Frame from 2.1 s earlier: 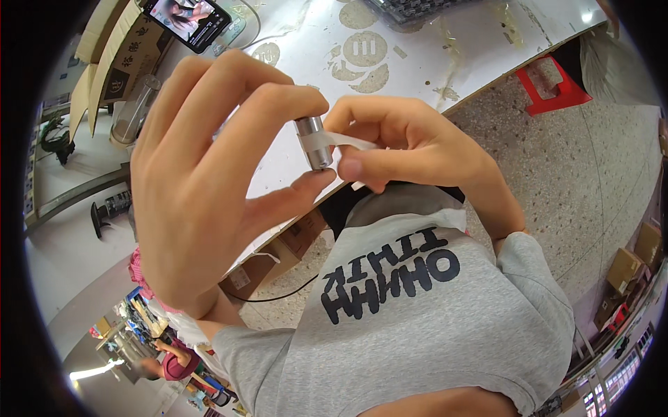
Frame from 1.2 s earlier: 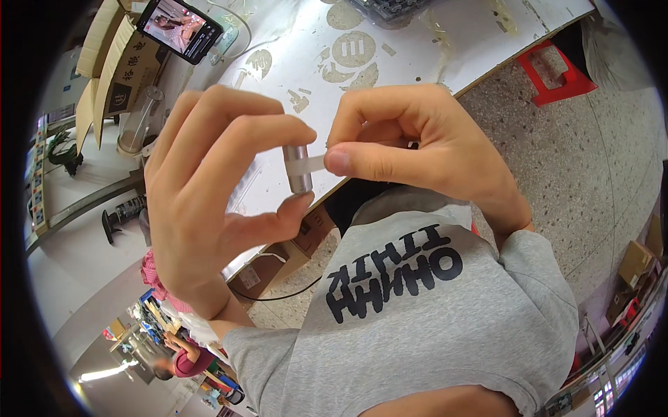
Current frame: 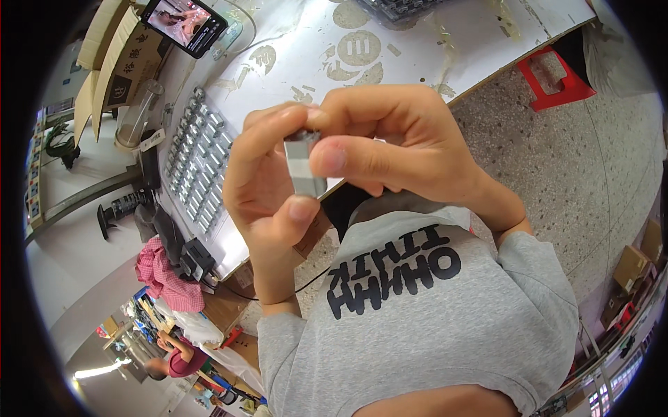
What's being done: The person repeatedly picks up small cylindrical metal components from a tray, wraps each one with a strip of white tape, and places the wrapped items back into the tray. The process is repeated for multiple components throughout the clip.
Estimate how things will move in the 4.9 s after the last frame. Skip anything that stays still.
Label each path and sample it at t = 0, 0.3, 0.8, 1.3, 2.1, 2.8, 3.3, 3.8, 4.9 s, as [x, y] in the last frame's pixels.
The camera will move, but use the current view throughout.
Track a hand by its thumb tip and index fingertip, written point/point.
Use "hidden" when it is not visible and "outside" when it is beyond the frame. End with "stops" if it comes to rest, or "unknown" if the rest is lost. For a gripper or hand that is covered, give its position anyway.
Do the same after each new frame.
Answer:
small silver metal cylinder: [305, 165] [308, 158] [304, 177] [301, 173] [291, 155] [293, 219] [309, 209] [306, 205] [391, 216]
left hand: [320, 212]/[283, 108] [348, 182]/[292, 119] [341, 198]/[285, 138] [336, 190]/[283, 133] [324, 165]/[304, 128] [328, 216]/[327, 196] [333, 207]/[342, 190] [327, 193]/[340, 180] [396, 205]/[404, 211]
right hand: [317, 160]/[311, 162] [310, 152]/[327, 161] [335, 183]/[342, 175] [338, 169]/[340, 167] [341, 158]/[347, 151] [345, 216]/[338, 212] [341, 207]/[343, 207] [335, 197]/[339, 201] [396, 223]/[402, 219]

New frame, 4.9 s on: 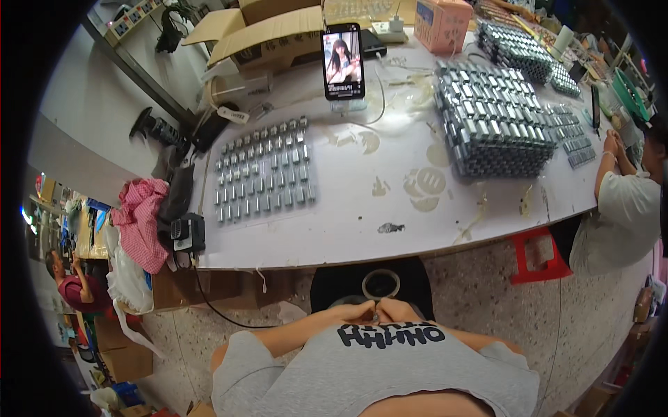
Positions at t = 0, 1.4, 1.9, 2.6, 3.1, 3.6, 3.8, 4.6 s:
small silver metal cylinder: [376, 308] [268, 224] [283, 217] [263, 156] [267, 162] stops
roll of white tape: [381, 285] [376, 283] [375, 273] [368, 269] [367, 273] [377, 281] [396, 288] [391, 286]
left hand: [375, 304]/[378, 313] [281, 232]/[279, 212] [285, 221]/[281, 199] [264, 163]/[262, 157] [261, 168]/[265, 157] [354, 252]/[363, 236] [394, 290]/[404, 272] [375, 284]/[375, 276]
right hand: [378, 313]/[383, 314] [392, 275]/[392, 275] [389, 269]/[388, 272] [370, 287]/[369, 287] [373, 278]/[369, 273] [389, 286]/[377, 272] [406, 281]/[395, 256] [381, 297]/[375, 272]

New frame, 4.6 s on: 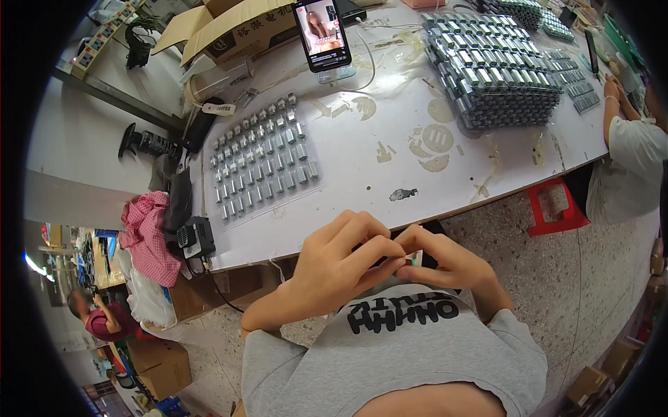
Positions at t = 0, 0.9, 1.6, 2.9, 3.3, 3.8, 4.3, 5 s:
roll of white tape: [411, 260] [404, 241] [408, 236] [484, 179] [488, 182] [546, 165] [594, 206] [571, 223]
left hand: [393, 260]/[393, 252] [403, 246]/[401, 226] [383, 231]/[383, 223] [435, 196]/[434, 188] [395, 184]/[388, 178] [290, 218]/[284, 217] [347, 207]/[340, 209] [194, 176]/[203, 189]
right hand: [402, 272]/[392, 246] [409, 242]/[411, 239] [408, 239]/[410, 231] [480, 176]/[479, 165] [465, 195]/[481, 160] [552, 161]/[550, 165] [612, 189]/[601, 171] [607, 236]/[589, 240]

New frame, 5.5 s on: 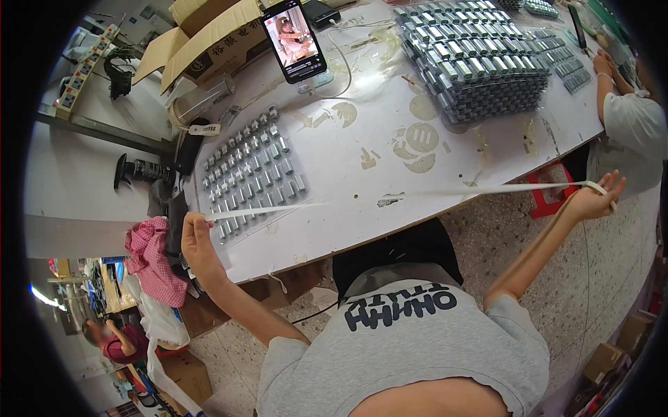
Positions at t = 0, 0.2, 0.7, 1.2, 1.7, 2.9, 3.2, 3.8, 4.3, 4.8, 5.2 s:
roll of white tape: [599, 195] [597, 172] [580, 150] [563, 134] [557, 137] [569, 151] [563, 139] [562, 130] stops
left hand: [196, 216]/[204, 226] [179, 220]/[188, 228] [160, 233]/[166, 232] [153, 262]/[161, 259] [134, 282]/[144, 275] [148, 225]/[156, 226] [156, 233]/[161, 234] [280, 276]/[257, 266] [331, 304]/[319, 290] [365, 350]/[352, 340] [343, 319]/[331, 309]
right hand: [619, 195]/[619, 180] [595, 157]/[594, 155] [600, 151]/[585, 151] [582, 134]/[571, 128] [576, 121]/[566, 125] [582, 119]/[574, 127] [553, 102]/[559, 112] [452, 164]/[450, 133] [336, 324]/[313, 274] [372, 348]/[378, 332] [368, 329]/[371, 318]

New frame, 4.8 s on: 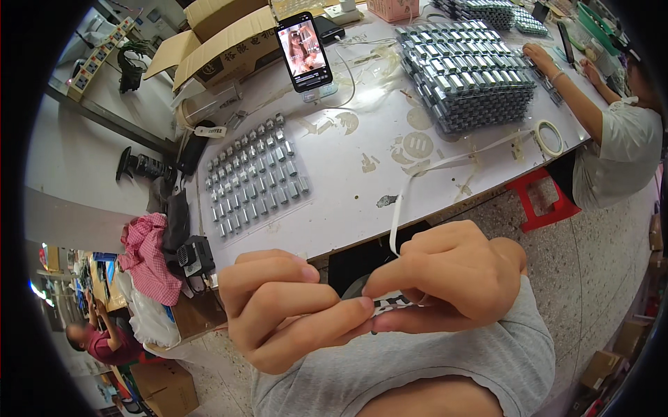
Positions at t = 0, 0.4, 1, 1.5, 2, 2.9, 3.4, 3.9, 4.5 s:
small silver metal cylinder: [259, 165] [259, 165] [259, 165] [259, 165] [259, 165] [259, 165] [259, 165] [259, 165] [265, 141]
left hand: [378, 318]/[368, 300] [353, 295]/[345, 276] [366, 286]/[359, 235] [351, 260]/[351, 238] [365, 246]/[359, 215] [354, 239]/[349, 213] [247, 172]/[243, 165] [264, 171]/[257, 160] [274, 142]/[271, 131]
right hand: [384, 316]/[391, 294] [377, 304]/[381, 288] [369, 280]/[366, 265] [371, 254]/[365, 237] [375, 244]/[369, 232] [357, 233]/[351, 231] [368, 227]/[367, 226] [373, 214]/[374, 215] [378, 206]/[379, 207]

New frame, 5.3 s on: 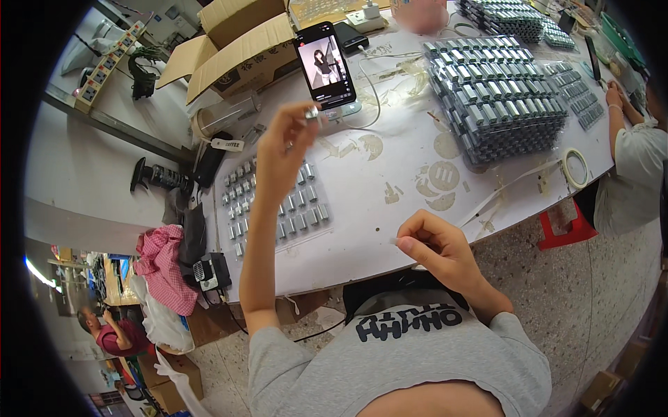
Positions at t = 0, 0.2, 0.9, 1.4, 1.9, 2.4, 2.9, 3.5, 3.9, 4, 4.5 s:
small silver metal cylinder: [312, 114] [321, 197] [397, 327] [394, 279] [358, 265] [365, 268] [363, 273] [364, 273] [361, 268] [361, 270] [360, 280]
left hand: [313, 124]/[315, 110] [321, 202]/[323, 172] [401, 311]/[399, 271] [405, 276]/[397, 242] [381, 260]/[355, 231] [373, 268]/[361, 239] [372, 267]/[357, 243] [371, 267]/[359, 245] [370, 261]/[355, 237] [376, 265]/[354, 237] [390, 282]/[350, 246]
right hand: [404, 246]/[402, 245] [406, 249]/[404, 247] [406, 321]/[411, 312] [410, 282]/[412, 279] [392, 263]/[394, 260] [378, 276]/[390, 269] [375, 273]/[384, 267] [377, 275]/[387, 265] [370, 260]/[384, 251] [373, 263]/[380, 259] [370, 268]/[385, 265]

